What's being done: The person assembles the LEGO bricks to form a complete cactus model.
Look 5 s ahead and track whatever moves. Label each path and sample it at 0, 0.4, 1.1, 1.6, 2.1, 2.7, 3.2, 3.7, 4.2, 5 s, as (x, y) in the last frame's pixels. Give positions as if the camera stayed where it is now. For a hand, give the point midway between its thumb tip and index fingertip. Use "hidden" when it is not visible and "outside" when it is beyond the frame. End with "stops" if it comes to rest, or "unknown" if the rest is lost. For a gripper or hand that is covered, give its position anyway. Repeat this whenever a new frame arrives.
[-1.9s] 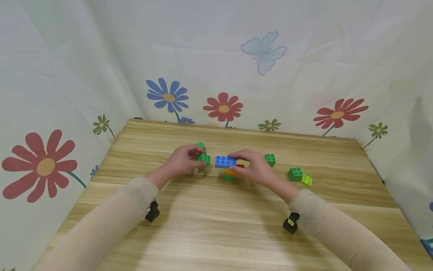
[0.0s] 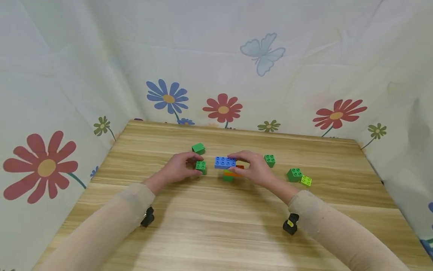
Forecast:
green square LEGO brick: (201, 167) (200, 165) (207, 154) (213, 153) stops
left hand: (198, 166) (199, 164) (206, 153) (212, 154) stops

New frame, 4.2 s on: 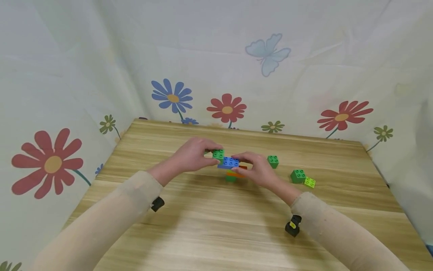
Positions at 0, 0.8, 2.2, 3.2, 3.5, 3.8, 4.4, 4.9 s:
left hand: (217, 155) (218, 156) (204, 160) (227, 177) (228, 175) (229, 174) (231, 173) (232, 171)
right hand: (227, 163) (228, 163) (228, 163) (230, 163) (233, 162) (240, 162) (245, 162) (246, 163)

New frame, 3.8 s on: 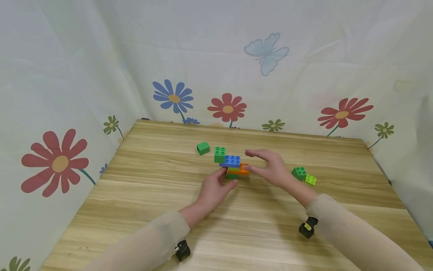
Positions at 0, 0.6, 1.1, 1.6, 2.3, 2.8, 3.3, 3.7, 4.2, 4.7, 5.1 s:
green square LEGO brick: (220, 154) (220, 154) (220, 152) (220, 153) (221, 151) (222, 150) (223, 150) (221, 149) (222, 146) (224, 143) (228, 142)
left hand: (230, 172) (231, 171) (233, 169) (234, 168) (234, 166) stops
right hand: (240, 160) (245, 160) (246, 161) (247, 162) (250, 164) (254, 164) (260, 166) (263, 167) (273, 168) (286, 172) (296, 173)

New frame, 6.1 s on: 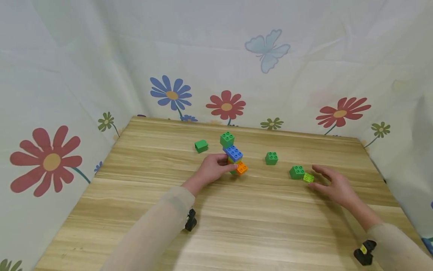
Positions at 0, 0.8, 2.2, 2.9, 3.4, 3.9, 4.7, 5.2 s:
lime green LEGO plate: (309, 178) (309, 177) hidden (310, 176) (315, 163) (286, 156) (251, 164) (247, 166)

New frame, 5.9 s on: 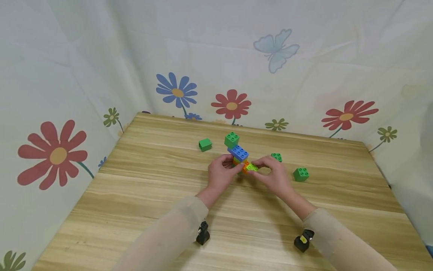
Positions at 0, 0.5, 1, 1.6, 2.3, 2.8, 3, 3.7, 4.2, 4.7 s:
right hand: (245, 168) (244, 167) (244, 167) (245, 167) (266, 160) (275, 155) (275, 154) (269, 155) stops

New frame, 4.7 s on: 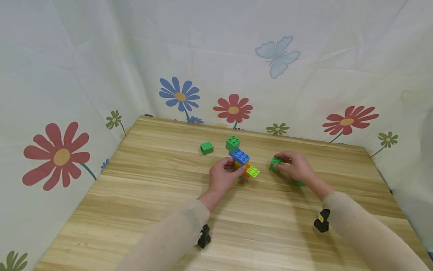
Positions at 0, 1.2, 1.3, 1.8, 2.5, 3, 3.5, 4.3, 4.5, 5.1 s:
green square LEGO brick: (275, 164) (258, 165) (258, 166) (255, 166) stops
right hand: (268, 161) (253, 164) (252, 165) (249, 166) (249, 168) (249, 168) (249, 167) (271, 166) (278, 166) (293, 169)

